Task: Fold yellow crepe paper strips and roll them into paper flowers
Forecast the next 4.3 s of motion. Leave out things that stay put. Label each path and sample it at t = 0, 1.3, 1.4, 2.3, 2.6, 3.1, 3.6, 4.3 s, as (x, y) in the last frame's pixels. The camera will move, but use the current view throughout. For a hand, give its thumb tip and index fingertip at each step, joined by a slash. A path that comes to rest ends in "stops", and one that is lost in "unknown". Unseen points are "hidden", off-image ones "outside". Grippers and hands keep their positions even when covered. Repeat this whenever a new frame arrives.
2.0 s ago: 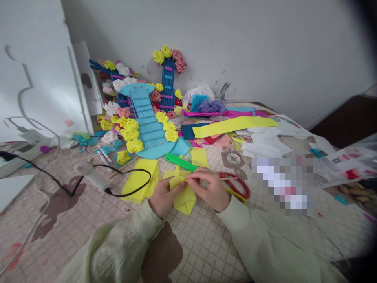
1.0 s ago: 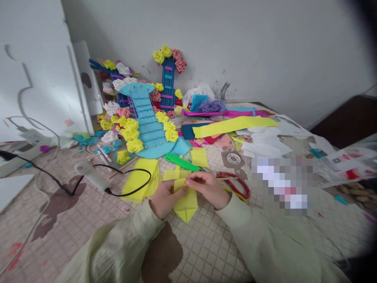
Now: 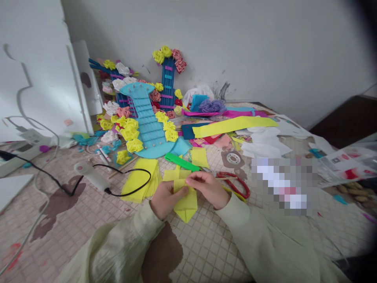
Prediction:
folded yellow crepe paper piece: (185, 201) (185, 197) (186, 197) (186, 199) (185, 199) (187, 199) (187, 198) (189, 195)
left hand: (189, 189)/(187, 196) (187, 183)/(182, 180) (185, 182)/(179, 178) (186, 184)/(184, 179) stops

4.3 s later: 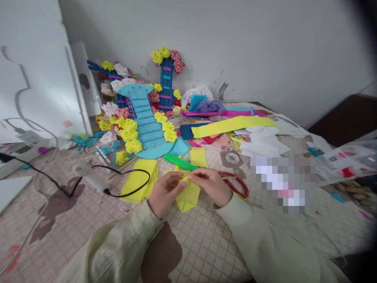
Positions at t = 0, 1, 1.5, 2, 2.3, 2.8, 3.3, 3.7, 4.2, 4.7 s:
folded yellow crepe paper piece: (188, 195) (179, 190) (182, 196) (187, 205) (187, 206) (186, 203) stops
left hand: (187, 184)/(184, 179) (184, 182)/(182, 186) (174, 193)/(175, 185) (179, 215)/(179, 215) (179, 217)/(181, 217) (179, 214)/(178, 214) (181, 213)/(178, 214) (180, 210)/(176, 213) (179, 209)/(175, 214) (178, 209)/(176, 211)
right hand: (189, 177)/(187, 179) (197, 179)/(195, 179) (198, 201)/(194, 205) (202, 210)/(197, 213) (199, 211)/(198, 211) (197, 208)/(198, 210) (196, 208)/(197, 210) (196, 206)/(199, 211) stops

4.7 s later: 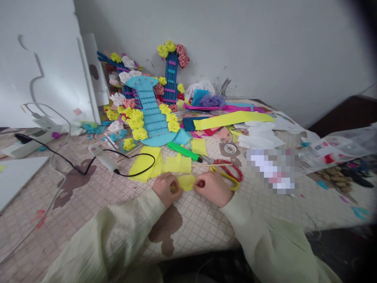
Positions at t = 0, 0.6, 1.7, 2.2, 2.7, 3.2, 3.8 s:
folded yellow crepe paper piece: (187, 182) (185, 182) (185, 185) (184, 172) (184, 184) (188, 180) (188, 181)
left hand: (180, 188)/(177, 189) (177, 189)/(177, 188) (179, 191)/(182, 174) (184, 177)/(183, 179) (185, 174)/(187, 177) (182, 189)/(182, 182) (180, 187)/(180, 188)
right hand: (196, 185)/(198, 189) (193, 188)/(188, 194) (188, 183)/(184, 175) (185, 171)/(185, 171) (198, 175)/(192, 178) (202, 180)/(198, 183) (200, 183)/(198, 185)

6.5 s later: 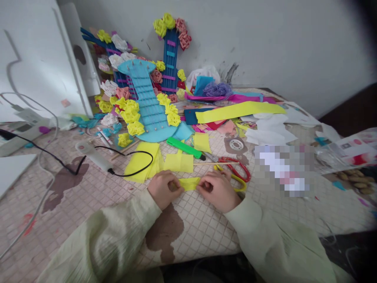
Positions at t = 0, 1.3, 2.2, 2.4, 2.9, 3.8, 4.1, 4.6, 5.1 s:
left hand: (181, 188)/(179, 189) (182, 190)/(188, 187) (182, 185)/(182, 184) (181, 183)/(179, 184) (180, 184)/(181, 183) (178, 184)/(182, 178) (178, 186)/(183, 183) (180, 186)/(181, 187) (179, 186)/(181, 187)
right hand: (199, 185)/(203, 190) (196, 190)/(193, 189) (196, 183)/(193, 181) (195, 182)/(193, 181) (194, 181)/(192, 177) (195, 185)/(194, 181) (194, 187)/(194, 184) stops

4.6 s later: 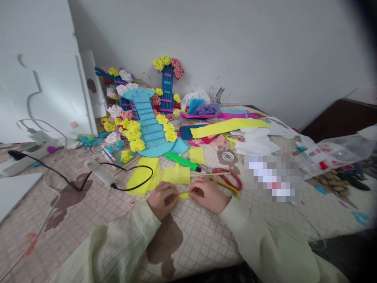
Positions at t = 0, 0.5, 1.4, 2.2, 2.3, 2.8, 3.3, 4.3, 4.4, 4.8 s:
folded yellow crepe paper piece: (184, 196) (184, 196) (182, 198) (188, 203) (189, 204) (188, 203) (188, 200) (189, 202) (190, 203) (192, 207)
green utility knife: (183, 162) (183, 162) (183, 162) (177, 160) (177, 160) (179, 161) (182, 162) (186, 147) (197, 140) (215, 149)
left hand: (178, 197)/(180, 198) (178, 197)/(179, 198) (177, 202)/(182, 195) (177, 204)/(189, 201) (178, 204)/(190, 200) (177, 205)/(189, 201) (176, 201)/(187, 197) (180, 203)/(190, 200) (180, 204)/(190, 201) (181, 205)/(191, 203)
right hand: (191, 194)/(191, 194) (191, 195)/(192, 196) (191, 197)/(190, 197) (179, 164)/(177, 167) (179, 164)/(177, 167) (181, 164)/(179, 166) (184, 159)/(182, 160) (192, 152)/(192, 149) (203, 145)/(204, 143) (213, 154)/(214, 149)

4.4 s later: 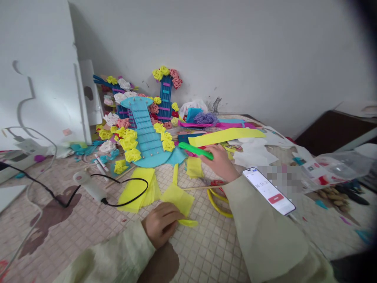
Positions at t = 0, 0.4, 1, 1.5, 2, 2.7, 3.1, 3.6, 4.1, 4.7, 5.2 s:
folded yellow crepe paper piece: (187, 222) (190, 227) (177, 203) (179, 205) (177, 215) (168, 189) (179, 195) (173, 191) (175, 192) (177, 193) (177, 195)
green utility knife: (196, 151) (214, 160) (217, 162) stops
narrow folded yellow paper strip: (176, 175) (176, 175) (176, 175) (176, 175) (174, 173) (175, 176) (184, 183) (186, 182) (181, 189) stops
left hand: (177, 223)/(188, 219) (178, 225)/(189, 223) (171, 210)/(175, 201) (174, 217)/(183, 212) (172, 216)/(182, 211) (171, 186)/(172, 183) (181, 184)/(184, 185) (172, 187)/(175, 182) (174, 191)/(177, 182) stops
right hand: (202, 157)/(202, 155) (211, 166)/(212, 160) (182, 203)/(180, 197) (180, 205)/(180, 202) (174, 181)/(180, 180) (182, 180)/(181, 184) (184, 181)/(182, 180) (183, 179)/(185, 180) (180, 184)/(182, 186) (180, 185)/(181, 186) (179, 187)/(181, 190)

